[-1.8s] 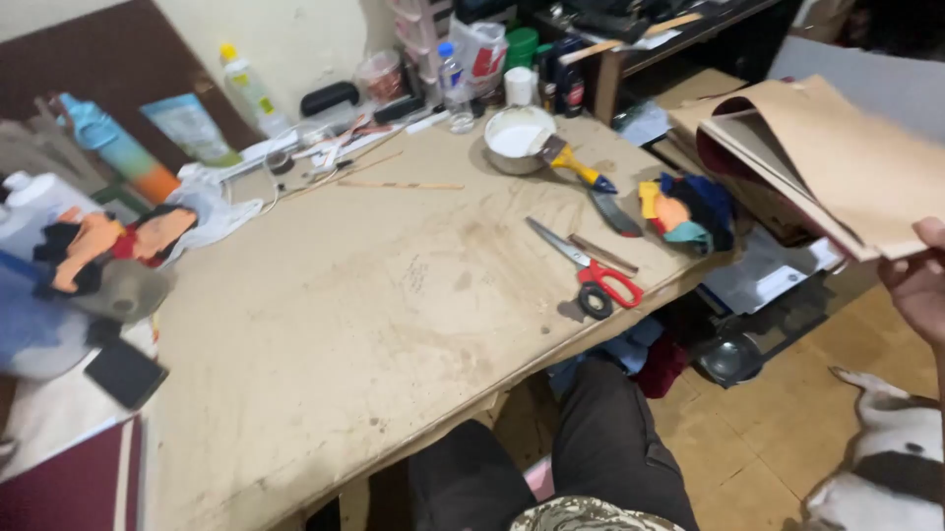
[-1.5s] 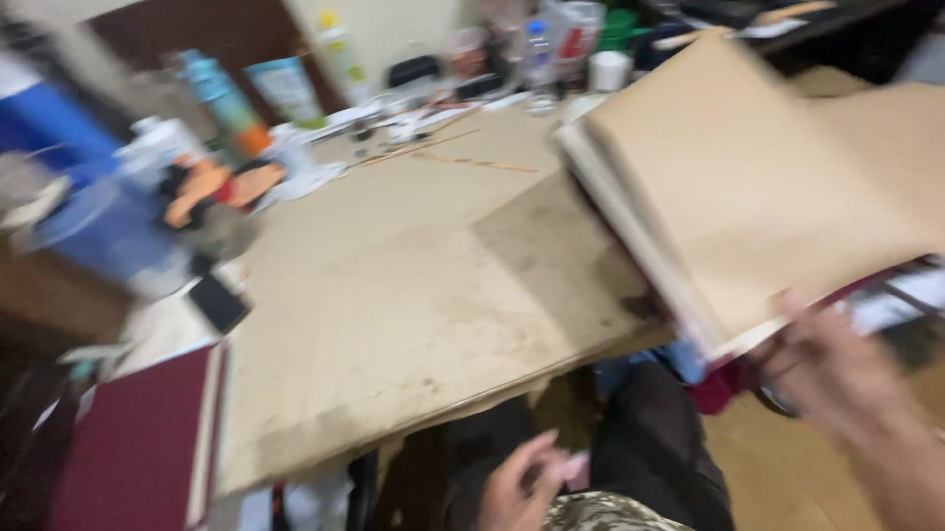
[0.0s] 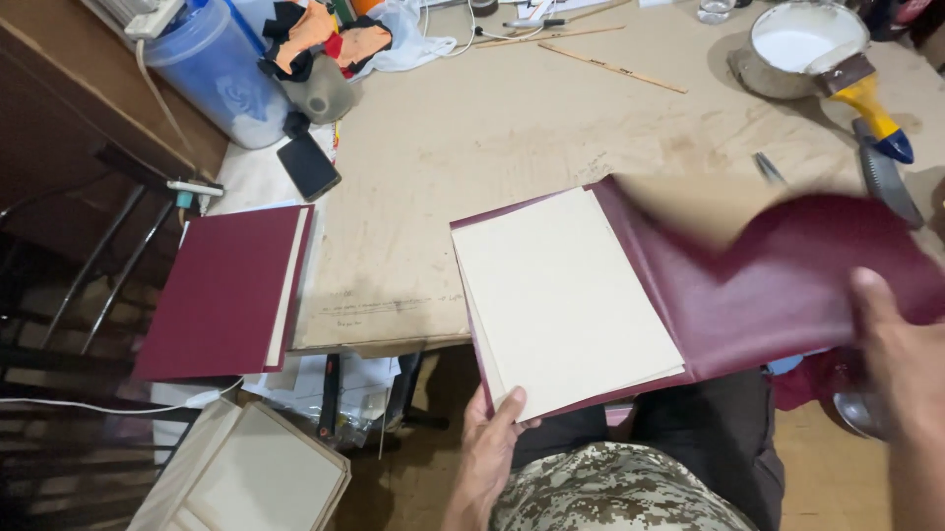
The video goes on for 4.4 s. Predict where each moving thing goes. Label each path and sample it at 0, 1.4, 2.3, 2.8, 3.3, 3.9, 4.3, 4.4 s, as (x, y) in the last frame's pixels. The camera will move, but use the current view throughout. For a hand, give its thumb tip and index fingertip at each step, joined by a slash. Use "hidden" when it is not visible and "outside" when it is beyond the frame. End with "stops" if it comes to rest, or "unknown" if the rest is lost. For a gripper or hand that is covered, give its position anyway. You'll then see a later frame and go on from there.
maroon cover sheet with tan backing: (701, 288) (692, 244) (72, 179) (555, 246) stops
cream cardboard panel: (564, 302) (547, 278) (814, 182) (715, 206) (645, 223) (587, 197) (469, 243) (469, 243)
cream cardboard panel: hidden (535, 288) (804, 187) (708, 211) (637, 228) (665, 207) (635, 227) (633, 228)
left hand: (521, 392)/(513, 367) (588, 340)/(570, 317) (331, 303)/(294, 266) (660, 316)/(672, 285) (654, 384)/(659, 367) (490, 291)/(496, 271) (399, 315)/(356, 290) (418, 318)/(382, 291)
right hand: (857, 284)/(874, 283) (636, 314)/(617, 302) (900, 281)/(888, 239) unknown

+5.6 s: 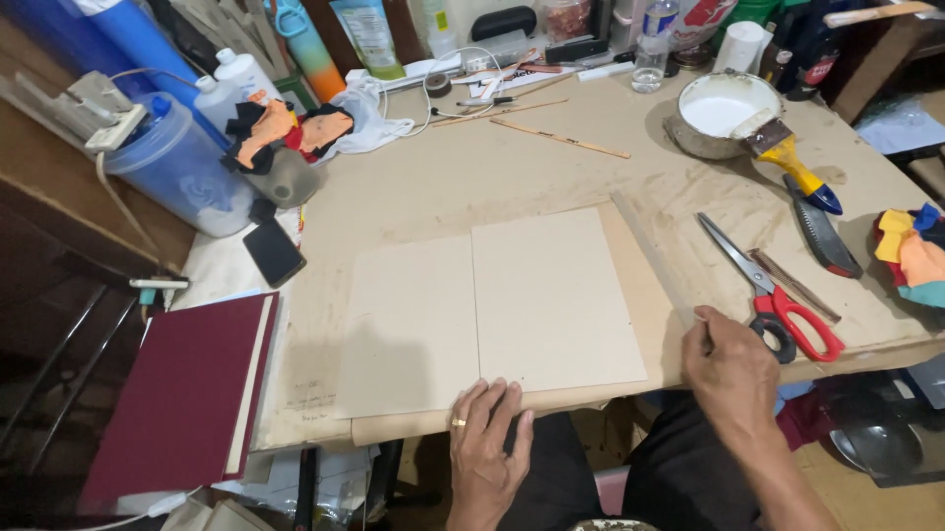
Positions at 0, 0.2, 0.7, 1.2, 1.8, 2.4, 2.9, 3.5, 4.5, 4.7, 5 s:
cream cardboard panel: (413, 324) (407, 330) (407, 330) (407, 330) (407, 330) (411, 332) (430, 332) (435, 325) (452, 328) stops
cream cardboard panel: (554, 299) (554, 299) (554, 299) (554, 299) (554, 299) (549, 300) (582, 290) (572, 288) (592, 301) (589, 296) (592, 292)
narrow cardboard spine strip: (657, 265) (627, 281) (542, 350) (558, 419) (468, 373) (474, 358) stops
left hand: (528, 412)/(518, 389) (532, 413)/(522, 392) (590, 405)/(586, 413) (535, 447)/(530, 414) (406, 322)/(397, 307) (414, 373)/(317, 341) (415, 375)/(349, 348) (416, 366)/(358, 343) (422, 358)/(374, 345) (422, 362)/(371, 349) (419, 366)/(374, 353)
right hand: (700, 330)/(696, 313) (691, 345)/(687, 332) (639, 424)/(635, 406) (684, 416)/(668, 398) (542, 462)/(525, 429) (593, 322)/(623, 289) (626, 320)/(653, 282) (618, 319)/(659, 282) (688, 328)/(684, 314) (684, 325)/(682, 313) (686, 320)/(687, 314)

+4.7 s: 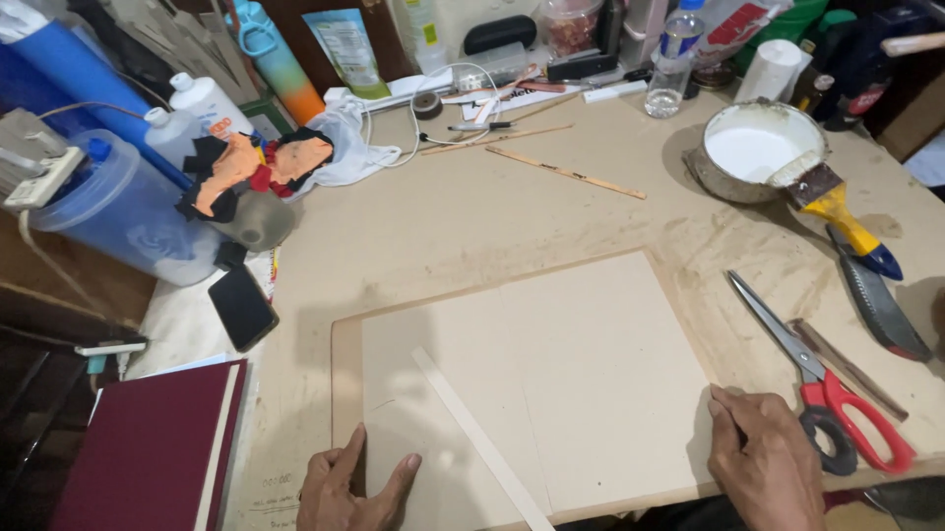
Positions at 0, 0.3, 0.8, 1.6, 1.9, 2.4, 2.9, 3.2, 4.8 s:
cream cardboard panel: (446, 416) (446, 416) (456, 398) stops
left hand: (414, 455)/(356, 431) (411, 460)/(359, 434) (391, 461)/(340, 447) (377, 413)/(350, 391) (366, 422)/(351, 402) (382, 447)/(347, 418) (444, 473)/(406, 435) (541, 466)/(551, 459) (519, 464)/(541, 460)
right hand: (720, 411)/(715, 391) (724, 408)/(724, 398) (776, 475)/(778, 481) unknown

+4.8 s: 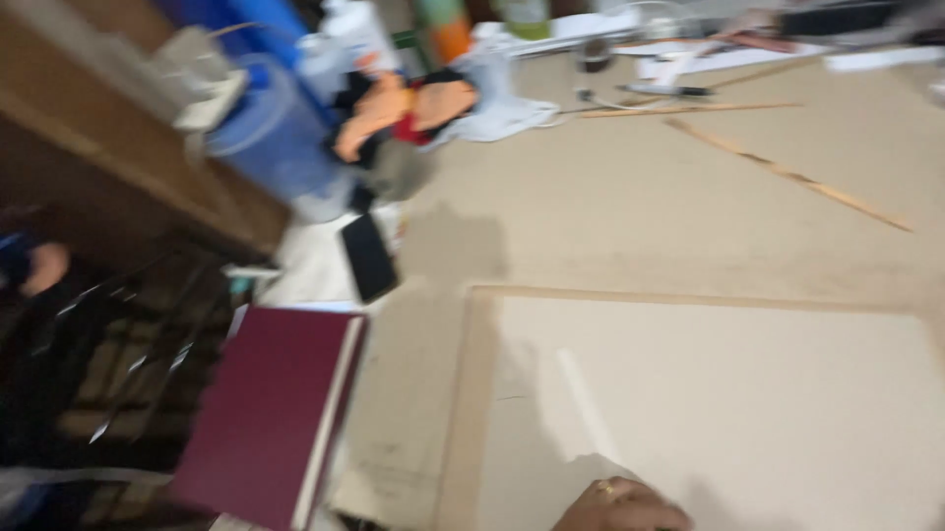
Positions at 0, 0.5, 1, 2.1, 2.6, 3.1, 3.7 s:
left hand: (649, 528)/(676, 530) (486, 417)/(468, 377) (477, 416)/(474, 388) (473, 406)/(464, 384) (464, 425)/(463, 380) (474, 413)/(474, 380) (472, 403)/(466, 378)

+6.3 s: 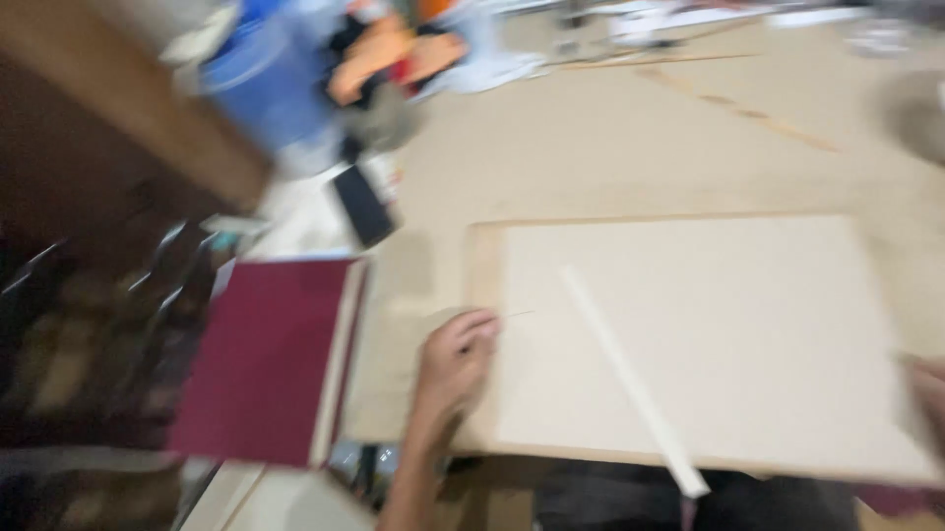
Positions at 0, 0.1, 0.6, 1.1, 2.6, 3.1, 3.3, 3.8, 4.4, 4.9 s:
narrow cardboard spine strip: (633, 379) (633, 379) (634, 369) (598, 347) (568, 331) (565, 341) stops
gray and black utility knife: hidden hidden hidden outside outside (698, 251) (619, 125) (609, 65) stops
left hand: (489, 329)/(494, 315) (494, 325)/(501, 317) (737, 506)/(748, 477) (647, 503)/(648, 465) (619, 462)/(626, 456) unknown
right hand: (908, 378)/(875, 370) (920, 375)/(901, 367) outside outside outside (721, 258)/(686, 223) (651, 148)/(634, 116) outside outside outside

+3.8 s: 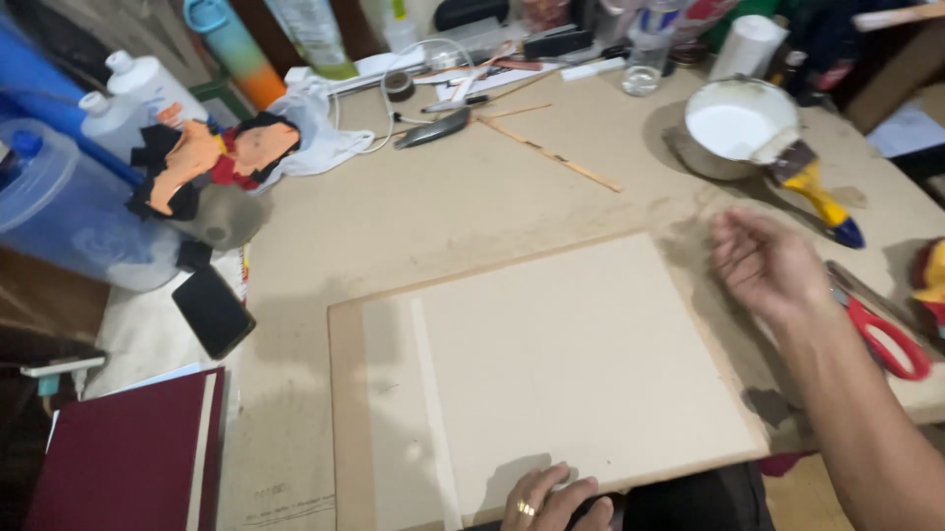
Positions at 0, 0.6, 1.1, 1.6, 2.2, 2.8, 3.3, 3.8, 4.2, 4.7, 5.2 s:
yellow-handled glue brush: (809, 184) (827, 102) (790, 77) (841, 96) (846, 112) (808, 132) (752, 219) (643, 271) (658, 209) (603, 223) (549, 240)
left hand: (614, 508)/(605, 507) (606, 508)/(592, 471) (595, 482)/(584, 474) (606, 492)/(595, 450) (628, 501)/(601, 455) (617, 487)/(597, 449) (625, 494)/(596, 454) (601, 462)/(599, 455) (594, 448)/(597, 447) stops
right hand: (734, 218)/(724, 213) (811, 95)/(831, 90) (749, 93)/(779, 96) (826, 89)/(831, 89) (867, 87)/(833, 122) (832, 120)/(824, 126) (729, 244)/(733, 231) (640, 301)/(633, 299) (646, 232)/(643, 235) (602, 249)/(596, 240) (551, 265)/(543, 260)

